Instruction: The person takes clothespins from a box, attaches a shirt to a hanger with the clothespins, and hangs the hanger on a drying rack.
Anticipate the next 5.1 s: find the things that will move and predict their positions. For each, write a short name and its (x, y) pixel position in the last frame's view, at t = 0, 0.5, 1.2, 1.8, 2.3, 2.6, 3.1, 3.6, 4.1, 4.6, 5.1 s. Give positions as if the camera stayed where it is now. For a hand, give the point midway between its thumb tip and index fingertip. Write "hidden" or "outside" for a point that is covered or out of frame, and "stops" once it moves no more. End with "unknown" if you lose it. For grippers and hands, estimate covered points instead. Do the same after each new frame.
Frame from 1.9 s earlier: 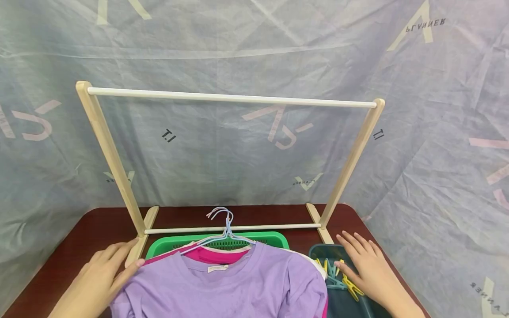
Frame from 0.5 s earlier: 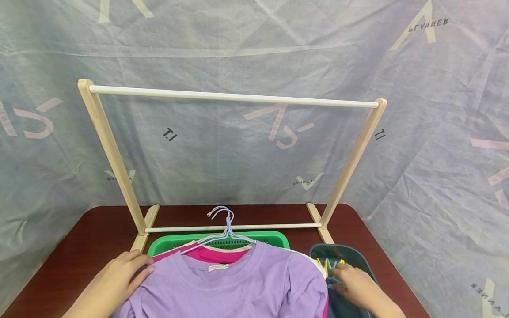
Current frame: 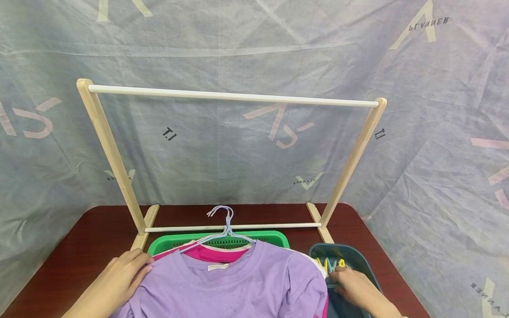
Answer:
light blue wire hanger: (228, 231) (229, 227) (230, 223) (233, 220) (233, 220) (233, 219) (233, 218) (236, 197) (234, 213) (234, 218) (235, 218)
teal clothespin: (332, 282) (332, 280) (336, 255) (327, 237) (307, 229) (282, 223) (239, 222) (198, 226) (167, 233) (157, 241) (157, 248)
left hand: (153, 269) (152, 263) (148, 259) (143, 257) (136, 261) stops
right hand: (335, 289) (336, 292) (335, 263) (328, 236) (309, 229) (284, 226) (241, 221) (197, 226) (164, 233) (155, 240) (155, 243)

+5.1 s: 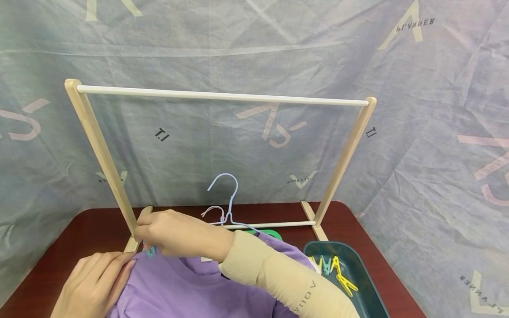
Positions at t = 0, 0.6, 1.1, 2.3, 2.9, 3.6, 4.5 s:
purple T-shirt: (207, 286) (207, 287) (208, 285) (215, 281) stops
right hand: (148, 244) (139, 245) (146, 238) (267, 205) (310, 230) (320, 261) (319, 268)

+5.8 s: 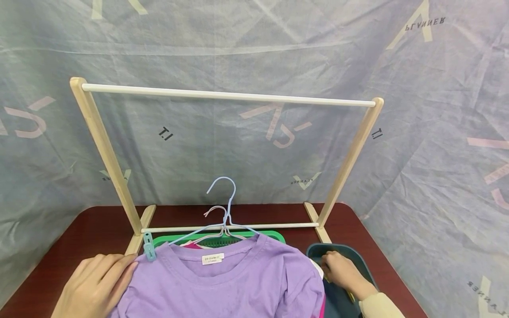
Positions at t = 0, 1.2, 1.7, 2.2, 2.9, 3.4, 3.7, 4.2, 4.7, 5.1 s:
yellow clothespin: (323, 265) (327, 239) (313, 225) (301, 228) (292, 237) (286, 242) stops
right hand: (325, 269) (326, 240) (316, 227) (305, 229) (298, 237) (292, 240) (289, 241) (289, 239) (295, 252) (297, 259)

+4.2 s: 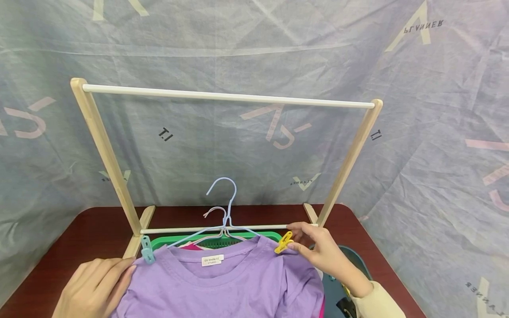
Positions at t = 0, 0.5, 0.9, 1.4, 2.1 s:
purple T-shirt: (218, 284) (218, 284) (218, 284) (222, 281) (235, 267)
light blue wire hanger: (228, 221) (229, 221) (228, 221) (230, 213) (248, 182)
teal clothespin: (147, 249) (148, 249) (148, 248) (150, 242) (163, 210)
yellow clothespin: (284, 242) (284, 242) (285, 244) (292, 235) (319, 210)
left hand: (132, 266) (132, 267) (132, 265) (137, 259) (154, 227)
right hand: (289, 240) (294, 253) (297, 260) (306, 253) (335, 226)

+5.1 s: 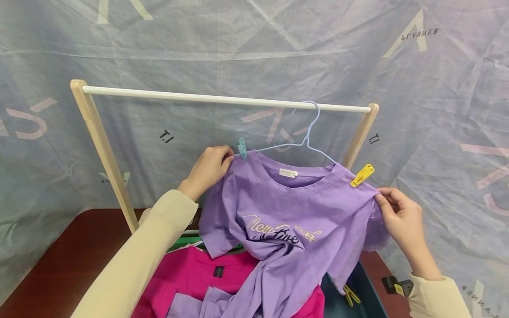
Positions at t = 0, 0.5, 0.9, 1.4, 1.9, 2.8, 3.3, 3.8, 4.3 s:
purple T-shirt: (285, 228) (284, 225) (285, 224) (285, 224) (285, 225) (288, 224) (292, 222) (296, 215) hidden
teal clothespin: (243, 148) (249, 143) (260, 143) stops
left hand: (233, 157) (221, 158) (219, 174) (225, 233) (238, 292) (256, 316) (261, 278) (266, 221) unknown
right hand: (378, 195) (374, 207) (370, 224) (348, 254) (329, 249) (317, 247) (326, 238) (333, 208) unknown

